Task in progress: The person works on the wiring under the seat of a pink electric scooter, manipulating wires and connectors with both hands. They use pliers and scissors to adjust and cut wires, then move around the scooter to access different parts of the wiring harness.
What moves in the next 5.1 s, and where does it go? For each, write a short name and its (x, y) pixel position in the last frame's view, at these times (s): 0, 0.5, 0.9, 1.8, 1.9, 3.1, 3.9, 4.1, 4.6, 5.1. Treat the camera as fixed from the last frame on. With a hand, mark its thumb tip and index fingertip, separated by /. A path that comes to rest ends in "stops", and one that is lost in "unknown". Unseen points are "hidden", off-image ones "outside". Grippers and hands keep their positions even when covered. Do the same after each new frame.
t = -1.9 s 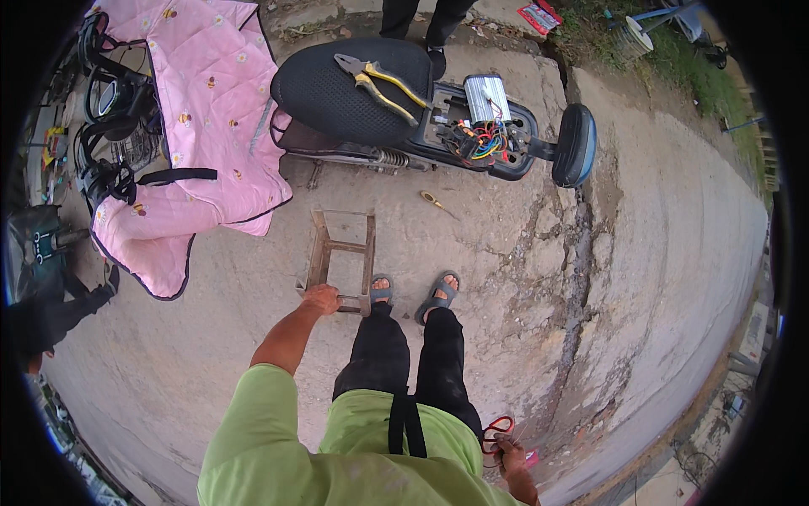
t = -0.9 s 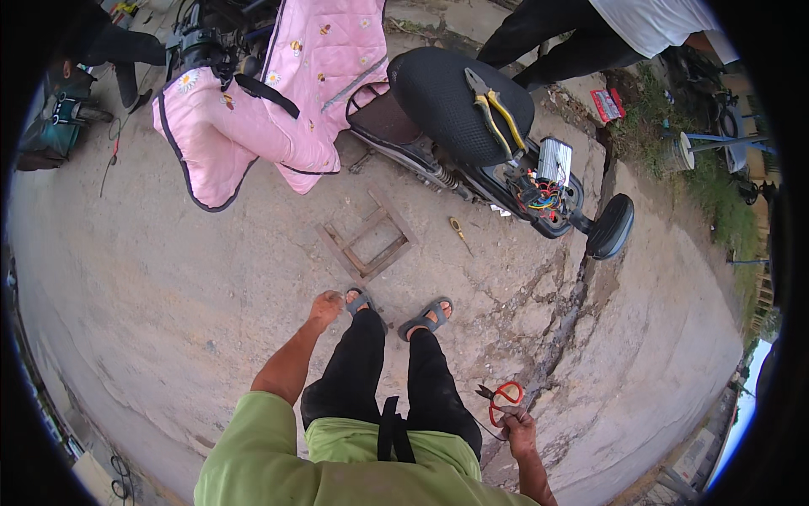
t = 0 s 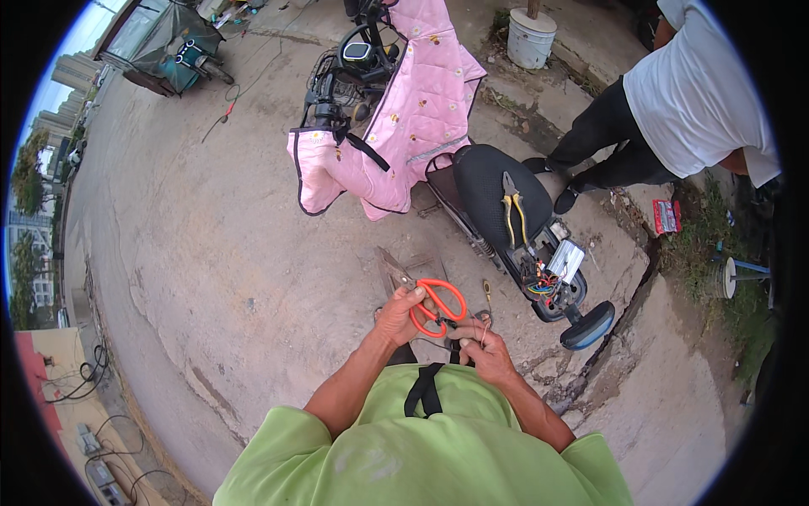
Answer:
orange-handled scissors: (425, 296) (322, 139) (337, 136) (351, 114) (353, 113) (335, 113) stops
electric scooter with pink quilted cover: (461, 190) (465, 186) (471, 184) (468, 164) (462, 169) (462, 179) stops
left hand: (415, 282)/(427, 288) (316, 140)/(317, 139) (332, 134)/(316, 127) (346, 115)/(330, 108) (348, 115)/(331, 108) (335, 114)/(317, 111) stops
right hand: (465, 341)/(456, 336) (609, 318)/(613, 322) (611, 308)/(623, 324) (608, 298)/(612, 320) (609, 295)/(617, 317) (602, 299)/(611, 311) stops

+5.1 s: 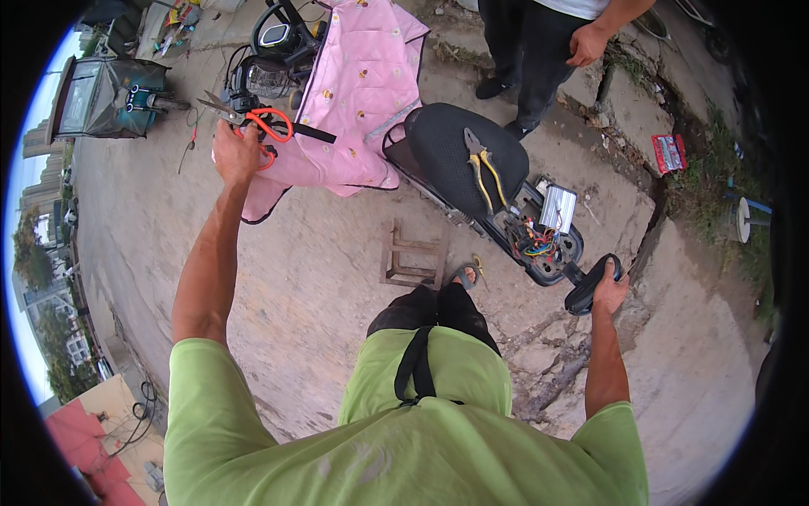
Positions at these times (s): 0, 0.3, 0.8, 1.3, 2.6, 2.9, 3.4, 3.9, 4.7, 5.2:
orange-handled scissors: (254, 124) (252, 127) (251, 127) (236, 140) (258, 139) (257, 145) (247, 176) (253, 200) (254, 197) (260, 191)
electric scooter with pink quilted cover: (426, 152) (424, 150) (426, 147) (434, 145) (403, 152) (400, 151) (398, 165) (398, 180) (407, 174) (402, 174)
left hand: (251, 125)/(233, 125) (249, 127)/(231, 127) (247, 128)/(230, 127) (239, 138)/(222, 136) (238, 127)/(228, 129) (236, 137)/(227, 140) (225, 168)/(217, 166) (227, 194)/(213, 191) (238, 198)/(227, 195) (239, 187)/(226, 183)
right hand: (611, 258)/(623, 272) (610, 259)/(620, 271) (622, 258)/(621, 273) (589, 282)/(576, 292) (603, 275)/(593, 285) (606, 270)/(596, 280) (612, 263)/(604, 271) (610, 249)/(599, 262) stops

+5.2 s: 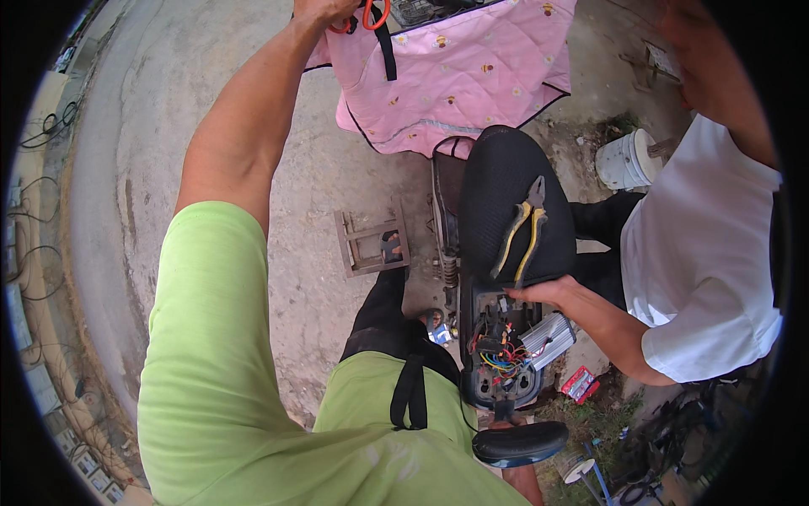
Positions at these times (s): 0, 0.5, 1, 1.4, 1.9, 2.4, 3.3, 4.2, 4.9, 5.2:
orange-handled scissors: (363, 15) (373, 17) outside outside outside outside hidden (489, 10) (357, 31) (342, 28)
electric scooter with pink quilted cover: (496, 168) (491, 171) (508, 159) (525, 167) (521, 166) (519, 160) (490, 173) (524, 169) (482, 164) (486, 164)
left hand: outside outside outside outside outside outside outside (481, 6)/(466, 3) (353, 33)/(358, 31) (339, 33)/(349, 30)
right hand: (516, 414)/(500, 414) (513, 422)/(496, 423) (511, 423)/(495, 423) (504, 421)/(490, 421) (496, 425)/(481, 424) (481, 430)/(465, 428) (481, 426)/(456, 422) (470, 428)/(452, 420) (498, 419)/(491, 425) (498, 413)/(492, 420)

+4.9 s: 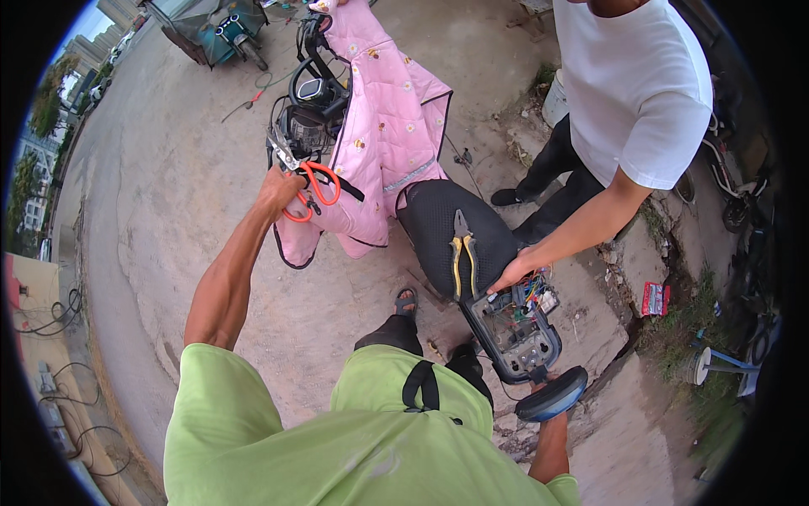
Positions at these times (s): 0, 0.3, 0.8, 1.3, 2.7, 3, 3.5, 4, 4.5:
orange-handled scissors: (302, 178) (292, 182) (281, 188) (280, 177) (324, 167) (332, 164) (302, 156) (300, 152) (264, 172)
electric scooter with pink quilted cover: (430, 213) (432, 212) (426, 212) (432, 215) (443, 221) (440, 221) (438, 218) (451, 211) (443, 222)
left hand: (301, 182)/(302, 177) (293, 187)/(297, 179) (280, 188)/(279, 185) (279, 173)/(275, 170) (321, 167)/(319, 171) (328, 164)/(322, 172) (299, 157)/(297, 157) (304, 152)/(303, 144) (275, 166)/(271, 159)
right hand: (557, 376)/(554, 383) (554, 371)/(551, 379) (558, 373)/(557, 382) (558, 387)/(556, 397) (546, 361)/(525, 367) (553, 375)/(529, 383) (556, 378)/(536, 381) (545, 386)/(532, 387) (516, 403)/(512, 402)

